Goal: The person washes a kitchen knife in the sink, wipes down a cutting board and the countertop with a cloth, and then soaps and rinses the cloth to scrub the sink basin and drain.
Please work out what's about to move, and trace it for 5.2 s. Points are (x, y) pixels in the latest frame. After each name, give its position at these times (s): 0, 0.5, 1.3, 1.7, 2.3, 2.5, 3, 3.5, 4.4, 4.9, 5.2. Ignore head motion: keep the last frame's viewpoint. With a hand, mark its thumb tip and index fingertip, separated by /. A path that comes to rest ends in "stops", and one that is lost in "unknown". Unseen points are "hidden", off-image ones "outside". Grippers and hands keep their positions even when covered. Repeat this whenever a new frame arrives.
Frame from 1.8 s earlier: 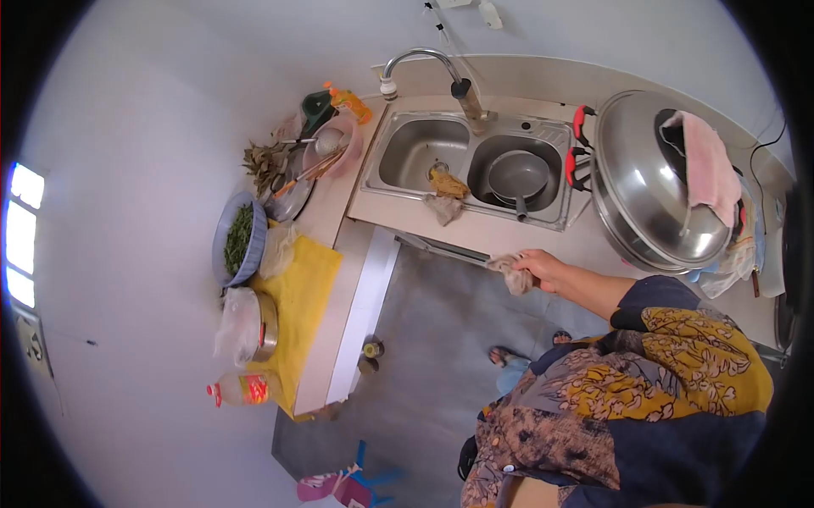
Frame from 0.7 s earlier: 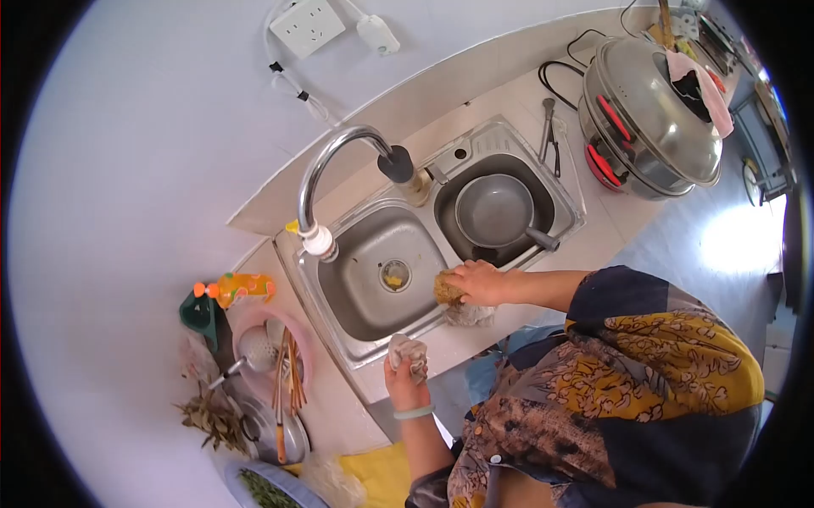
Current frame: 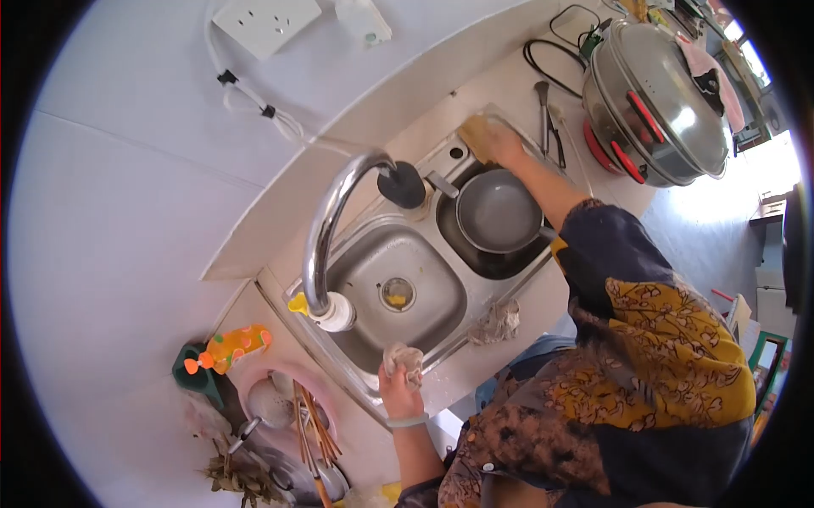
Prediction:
beige dishcloth: (404, 363) (410, 356) (423, 354) (434, 368) (473, 354) (469, 360) (460, 372) (452, 379) (444, 385) (447, 390) (439, 400)
gray rag: (496, 323) (489, 327) (558, 260) (456, 279) (420, 307) (413, 300) (387, 289) (438, 281) (526, 265) (570, 225) (567, 220)
left hand: (400, 364)/(394, 350) (407, 355)/(400, 342) (418, 351)/(412, 341) (413, 359)/(427, 350) (463, 339)/(414, 317) (460, 345)/(415, 320) (447, 361)/(418, 343) (437, 371)/(414, 355) (431, 376)/(421, 359) (436, 378)/(426, 363) (424, 390)/(414, 374)
right hand: (484, 136)/(484, 128) (510, 331)/(491, 323) (573, 244)/(554, 246) (448, 277)/(442, 268) (395, 316)/(397, 314) (397, 320)/(398, 313) (370, 308)/(382, 300) (367, 302)/(381, 297) (542, 274)/(546, 272) (583, 233)/(586, 225) (572, 231)/(569, 219)

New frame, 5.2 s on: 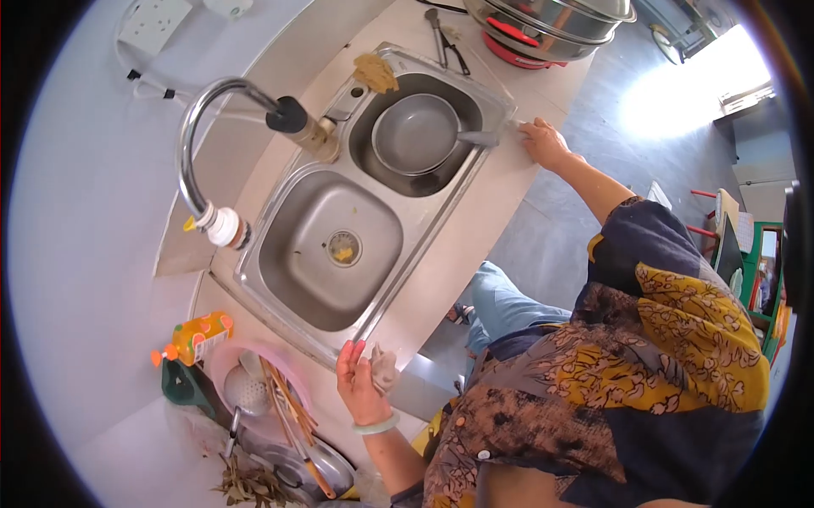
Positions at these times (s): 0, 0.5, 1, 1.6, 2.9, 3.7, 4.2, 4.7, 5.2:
beige dishcloth: (383, 370) (364, 421) (365, 466) (356, 464) outside outside outside outside outside
gray rag: (521, 132) (450, 242) (365, 354) (487, 206) (348, 399) (373, 439) (375, 442) (372, 380) (363, 432)
left hand: (362, 360)/(350, 342) (341, 419)/(325, 401) (345, 469)/(328, 455) (330, 469)/(321, 449) outside outside outside outside outside
right hand: (526, 143)/(520, 129) (444, 274)/(437, 249) (374, 387)/(363, 376) (499, 232)/(486, 219) (345, 427)/(334, 418) (373, 453)/(374, 458) (388, 459)/(386, 462) (380, 389)/(376, 388) (372, 449)/(370, 456)

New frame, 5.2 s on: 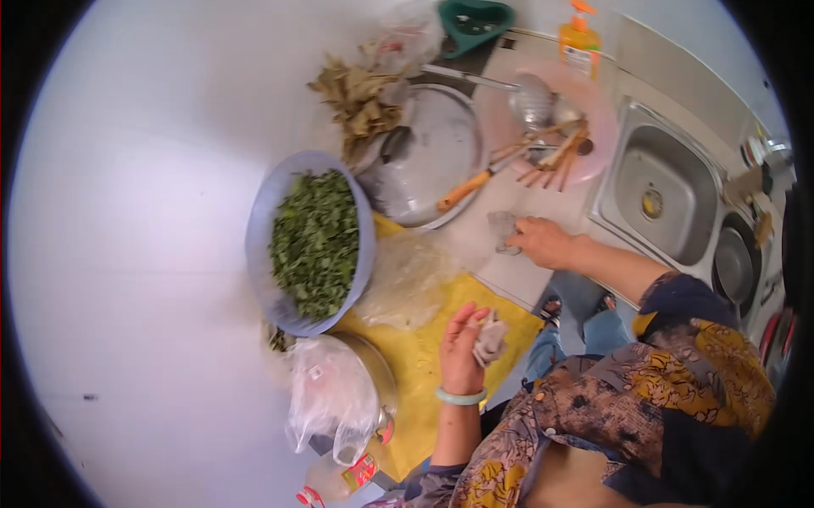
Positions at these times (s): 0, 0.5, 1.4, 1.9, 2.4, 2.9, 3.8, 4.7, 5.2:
beige dishcloth: (490, 339) (474, 353) (509, 348) (502, 343) (636, 253) (701, 207) (696, 191) (660, 189) (679, 193)
gray rag: (505, 231) (516, 231) (678, 251) (548, 237) (534, 223) stops
metal faucet lever: (756, 215) (756, 215) (756, 215) (756, 215) (756, 215) (756, 215) (741, 216) (734, 223) (734, 223)
left hand: (472, 321)/(473, 305) (452, 341)/(455, 324) (491, 331)/(494, 312) (484, 325)/(489, 305) (637, 246)/(642, 235) (697, 192)/(701, 198) (694, 188)/(696, 173) (659, 176)/(656, 178) (665, 177)/(676, 194)
right hand: (528, 248)/(513, 245) (530, 255)/(518, 251) (679, 262)/(678, 253) (559, 266)/(552, 244) (665, 280)/(662, 271) (721, 282)/(717, 276) (737, 223)/(733, 222) (700, 196)/(696, 198) (691, 197)/(691, 193)

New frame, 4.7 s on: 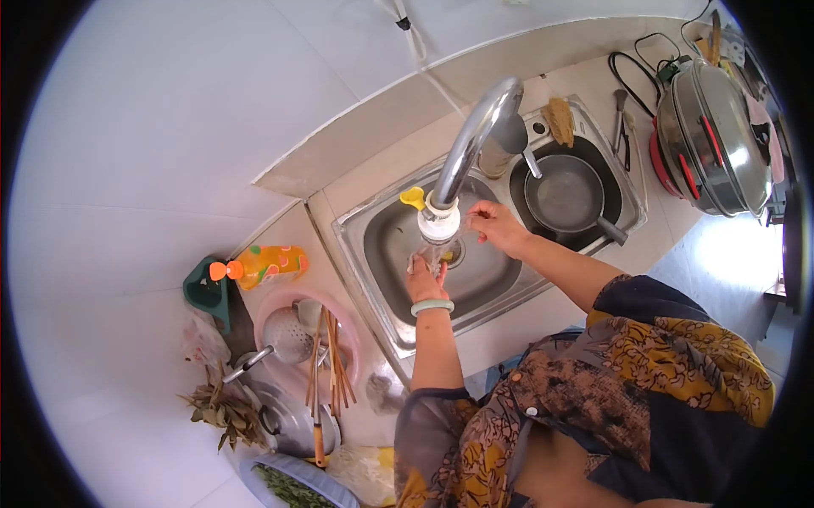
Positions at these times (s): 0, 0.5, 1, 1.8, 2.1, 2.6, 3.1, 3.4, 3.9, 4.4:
beige dishcloth: (430, 259) (445, 257) (460, 250) (446, 255) (447, 250) (451, 241) (445, 248) (439, 254) (422, 242) (391, 276)
left hand: (417, 255)/(418, 250) (423, 245)/(449, 235) (447, 240)/(456, 228) (438, 239)/(445, 238) (425, 237)/(435, 223) (427, 222)/(435, 207) (429, 232)/(438, 230) (416, 247)/(428, 232) (407, 275)/(423, 266) (371, 289)/(390, 260)
right hand: (468, 221)/(468, 222) (452, 273)/(450, 263) (453, 222)/(453, 217) (499, 233)/(499, 234) (541, 171)/(540, 166) (535, 165)/(535, 160) (548, 164)/(546, 153) (477, 248)/(473, 245) (430, 242)/(429, 239) (427, 301)/(431, 298)

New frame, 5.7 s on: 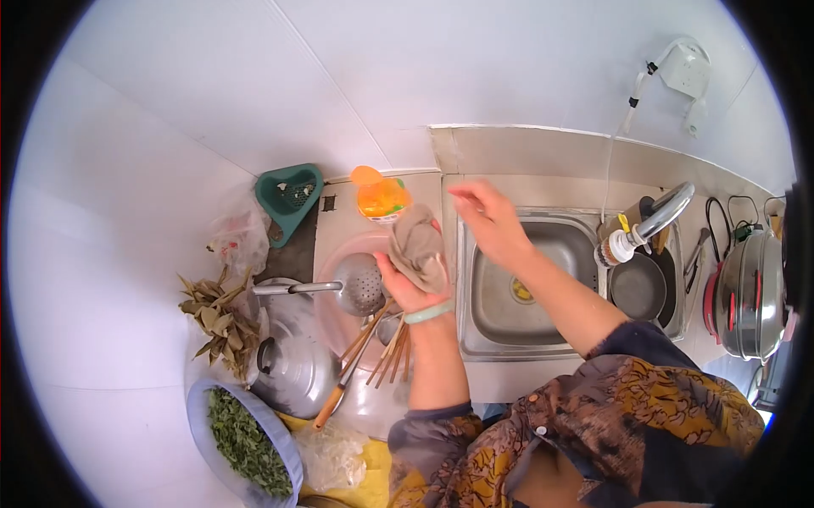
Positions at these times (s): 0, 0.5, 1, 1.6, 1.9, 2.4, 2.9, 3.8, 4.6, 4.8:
beige dishcloth: (418, 248) (393, 215) (381, 216) (374, 221) (373, 228) (436, 277) (548, 300) (563, 288) (562, 308) (548, 317)
left hand: (375, 250)/(397, 218) (358, 221)/(373, 191) (345, 223)/(363, 194) (338, 222)/(353, 196) (336, 229)/(353, 199) (393, 265)/(420, 236) (518, 305)/(541, 302) (561, 290)/(559, 281) (554, 299)/(565, 297) (533, 298)/(544, 296)
right hand: (459, 203)/(453, 192) (342, 182)/(360, 178) (346, 174)/(361, 178) (360, 181)/(364, 178) (350, 174)/(363, 178) (449, 215)/(437, 221) (571, 254)/(550, 265) (561, 277)/(552, 268) (566, 284)/(555, 281) (551, 309)/(548, 299)

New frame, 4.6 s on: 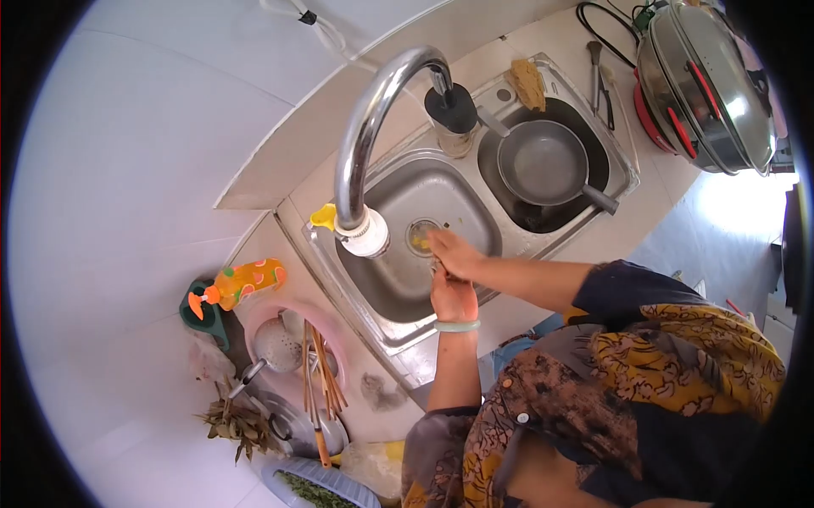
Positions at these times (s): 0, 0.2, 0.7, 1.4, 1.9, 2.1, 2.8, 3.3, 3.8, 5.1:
beige dishcloth: (444, 263) (437, 279) (430, 266) (420, 276) (430, 262) (422, 275) (432, 263) (422, 272) (421, 281) (373, 229)
left hand: (424, 263)/(442, 247) (411, 269)/(427, 255) (419, 263)/(425, 246) (404, 261)/(414, 246) (419, 255)/(427, 241) (403, 256)/(415, 246) (421, 259)/(424, 243) (405, 265)/(418, 251) (401, 270)/(406, 256) (417, 303)/(409, 295)
right hand: (427, 240)/(424, 236) (423, 279)/(424, 262) (414, 243)/(414, 230) (412, 269)/(411, 262) (421, 234)/(419, 229) (422, 274)/(416, 256) (420, 243)/(419, 237) (421, 273)/(417, 259) (416, 287)/(409, 266) (378, 238)/(370, 228)

